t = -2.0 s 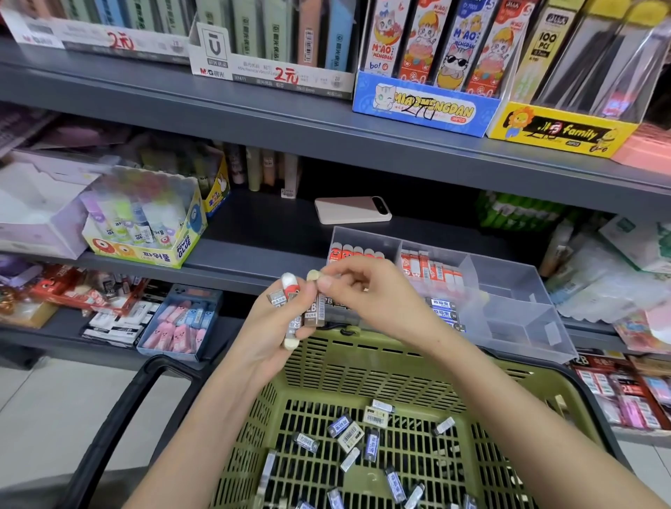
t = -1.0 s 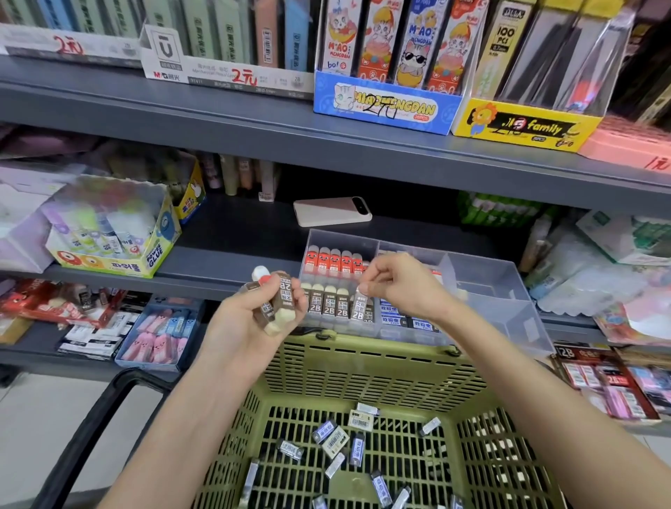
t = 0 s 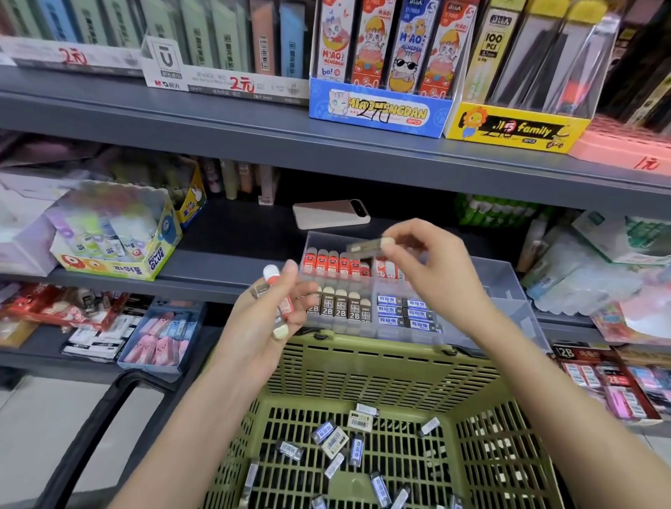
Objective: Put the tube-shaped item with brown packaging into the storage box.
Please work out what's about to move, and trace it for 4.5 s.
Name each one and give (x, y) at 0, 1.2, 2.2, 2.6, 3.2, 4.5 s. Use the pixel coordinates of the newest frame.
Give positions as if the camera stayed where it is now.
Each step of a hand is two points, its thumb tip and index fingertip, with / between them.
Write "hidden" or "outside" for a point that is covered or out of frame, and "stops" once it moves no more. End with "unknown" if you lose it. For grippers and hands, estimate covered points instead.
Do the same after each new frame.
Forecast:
brown 2B eraser stick: (370, 248) (366, 307) stops
red eraser stick: (279, 290) (317, 295) (367, 268) (367, 268) hidden (366, 269)
brown 2B eraser stick: (275, 317) (285, 294) (306, 294) (311, 279) (331, 277) (302, 294)
left hand: (297, 264)/(306, 275) (326, 283)/(321, 278) (310, 265)/(310, 259) (316, 264)/(315, 254) (297, 292)/(291, 288) (244, 404)/(254, 377)
right hand: (381, 244)/(377, 244) (361, 273)/(356, 269) (365, 245)/(367, 238) (363, 251)/(366, 255) (336, 259)/(327, 250) outside

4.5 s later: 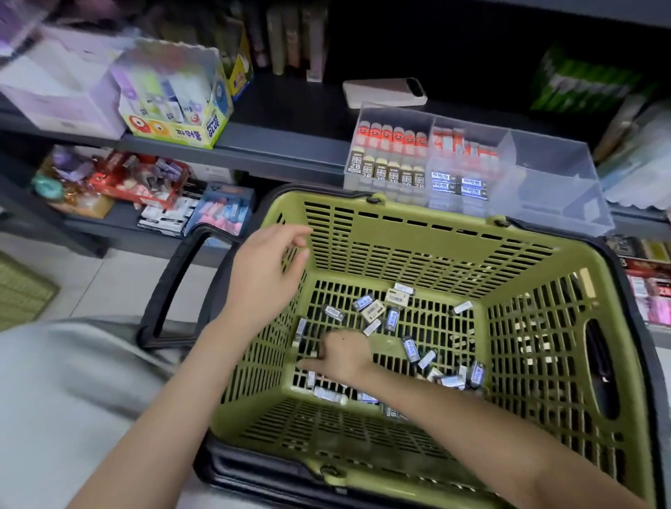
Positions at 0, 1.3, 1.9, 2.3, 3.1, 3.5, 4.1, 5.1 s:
brown 2B eraser stick: hidden (392, 413) (392, 413) (392, 413) (392, 413) (392, 413) (390, 413) (414, 183)
bunch of brown 2B eraser sticks: hidden (317, 324) (309, 298) (322, 313) (365, 328) (366, 340) (361, 320) (328, 176)
left hand: (303, 250)/(312, 229) (340, 274)/(333, 261) (337, 259)/(338, 282) (364, 286)/(345, 290) (401, 322)/(397, 317) (401, 340)/(395, 339) (390, 317)/(387, 315) (361, 165)/(358, 165)
right hand: (297, 362)/(332, 362) (311, 333)/(309, 308) (318, 396)/(328, 374) (353, 322)/(350, 320) (418, 378)/(431, 380) (391, 345)/(386, 339) (387, 417)/(388, 401) (411, 190)/(419, 181)

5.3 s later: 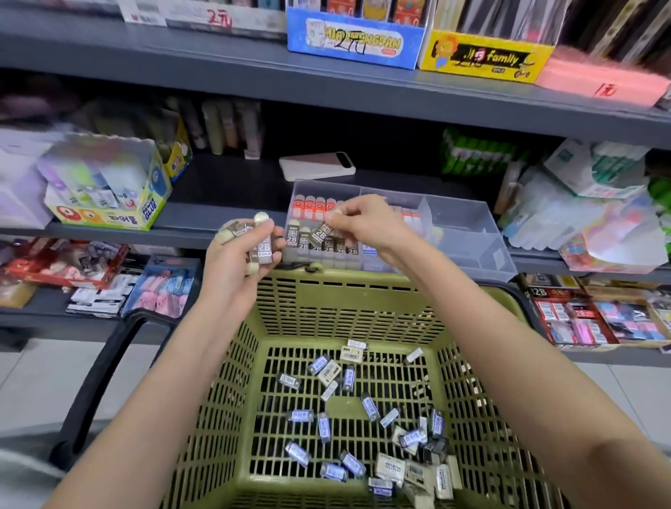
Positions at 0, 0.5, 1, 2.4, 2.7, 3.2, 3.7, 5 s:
brown 2B eraser stick: (325, 229) (305, 239) hidden (306, 236) stops
bunch of brown 2B eraser sticks: (250, 239) (250, 228) (260, 221) (259, 237) (253, 237) (260, 229) (261, 240) (355, 221)
brown 2B eraser stick: (263, 239) (260, 220) (298, 217) (318, 237) stops
left hand: (273, 225)/(269, 224) (261, 203)/(255, 206) (288, 196)/(294, 213) (273, 206)/(287, 207) (262, 216)/(266, 211) (256, 204)/(273, 199) (268, 208)/(284, 212) (332, 246)/(338, 217)
right hand: (324, 219)/(329, 229) (306, 229)/(309, 227) (301, 221)/(295, 194) (351, 204)/(344, 201) (344, 228)/(336, 226) (285, 221)/(290, 227) (351, 196)/(353, 189) (349, 225)/(353, 200)

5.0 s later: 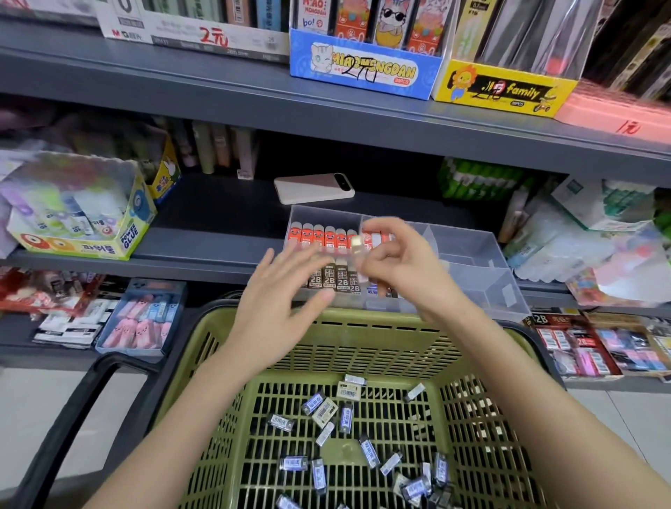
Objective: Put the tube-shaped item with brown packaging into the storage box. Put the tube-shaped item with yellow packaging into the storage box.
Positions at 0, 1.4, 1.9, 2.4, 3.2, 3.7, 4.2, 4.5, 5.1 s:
bunch of brown 2B eraser sticks: (359, 258) (343, 278) (343, 278) (343, 278) (343, 278) (343, 278) (343, 278) (343, 278) hidden
bunch of pale yellow erasers: hidden outside outside outside (377, 502) (339, 450) (393, 384) (382, 319) (404, 273)
pale yellow eraser: hidden hidden hidden hidden outside (402, 460) (452, 349) (490, 263) (431, 262)
pale yellow eraser: hidden hidden hidden hidden hidden hidden (433, 351) (415, 283) (435, 238)
left hand: (334, 289)/(340, 254) (345, 363)/(349, 352) outside/(388, 500) outside outside/(389, 486) (371, 407)/(359, 438) (416, 343)/(426, 366) (400, 281)/(405, 297) (428, 238)/(416, 257)
right hand: (352, 262)/(356, 235) (413, 477)/(410, 459) outside/(447, 494) (426, 494)/(422, 486) outside/(393, 502) (391, 462)/(382, 456) (457, 336)/(419, 323) (489, 261)/(491, 246) (450, 252)/(437, 235)

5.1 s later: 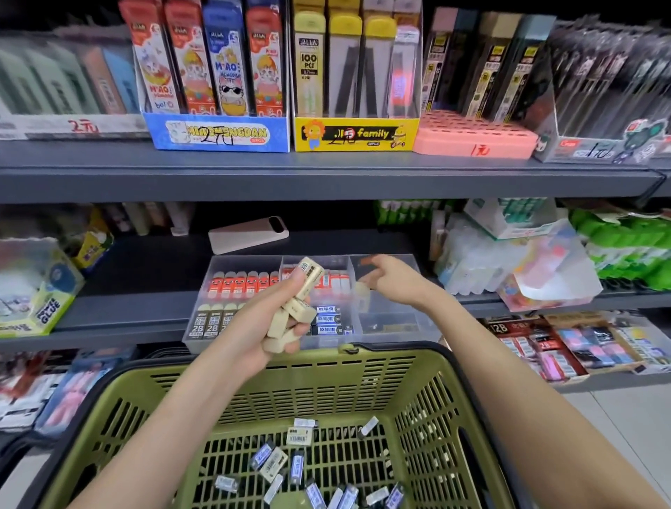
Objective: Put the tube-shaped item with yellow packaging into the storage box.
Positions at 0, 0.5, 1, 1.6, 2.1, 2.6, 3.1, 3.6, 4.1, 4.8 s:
bunch of pale yellow erasers: (291, 313) (316, 310) (305, 299) (313, 302) (309, 290) (310, 299) (317, 298) (332, 304) (381, 276) (377, 289)
pale yellow eraser: (308, 276) (341, 265) (362, 281) stops
pale yellow eraser: hidden hidden (318, 282) (333, 265) (359, 270) stops
pale yellow eraser: hidden hidden hidden (316, 295) (320, 278) (330, 267) (378, 295) stops
left hand: (310, 275)/(313, 293) (343, 270)/(342, 292) (318, 259)/(331, 279) (319, 250)/(337, 273) (317, 281)/(322, 276) (334, 271)/(323, 265) (331, 295)/(336, 282) (344, 281)/(350, 287) (344, 312)/(337, 298) (290, 362)/(288, 358)
right hand: (372, 279)/(363, 263) (354, 255)/(344, 260) (361, 272)/(356, 277) (344, 268)/(339, 262) (361, 266)/(357, 259) (337, 267)/(333, 274) (382, 277)/(376, 286) (338, 287)/(332, 272) (376, 269)/(376, 263) (352, 386)/(351, 379)

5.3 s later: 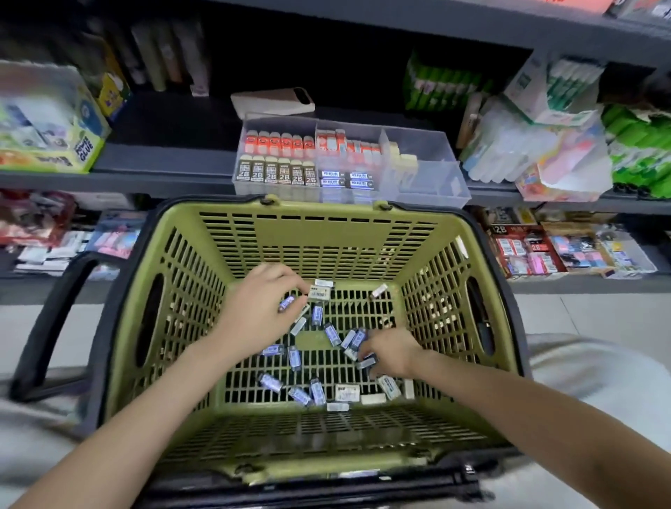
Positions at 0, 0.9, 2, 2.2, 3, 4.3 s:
bunch of pale yellow erasers: hidden (319, 353) (315, 343) (304, 344) (284, 314) (290, 333)
pale yellow eraser: (347, 392) (347, 392) (347, 392) (347, 392) (333, 388) (327, 338)
left hand: (304, 294)/(310, 286) (332, 335)/(341, 333) (317, 302)/(338, 329) (322, 316)/(337, 333) (305, 290)/(308, 303) (323, 315)/(317, 324)
right hand: (372, 372)/(359, 352) (332, 359)/(327, 332) (314, 338)/(315, 347) (338, 319)/(326, 311) (331, 393)/(332, 380) (322, 345)/(325, 340)

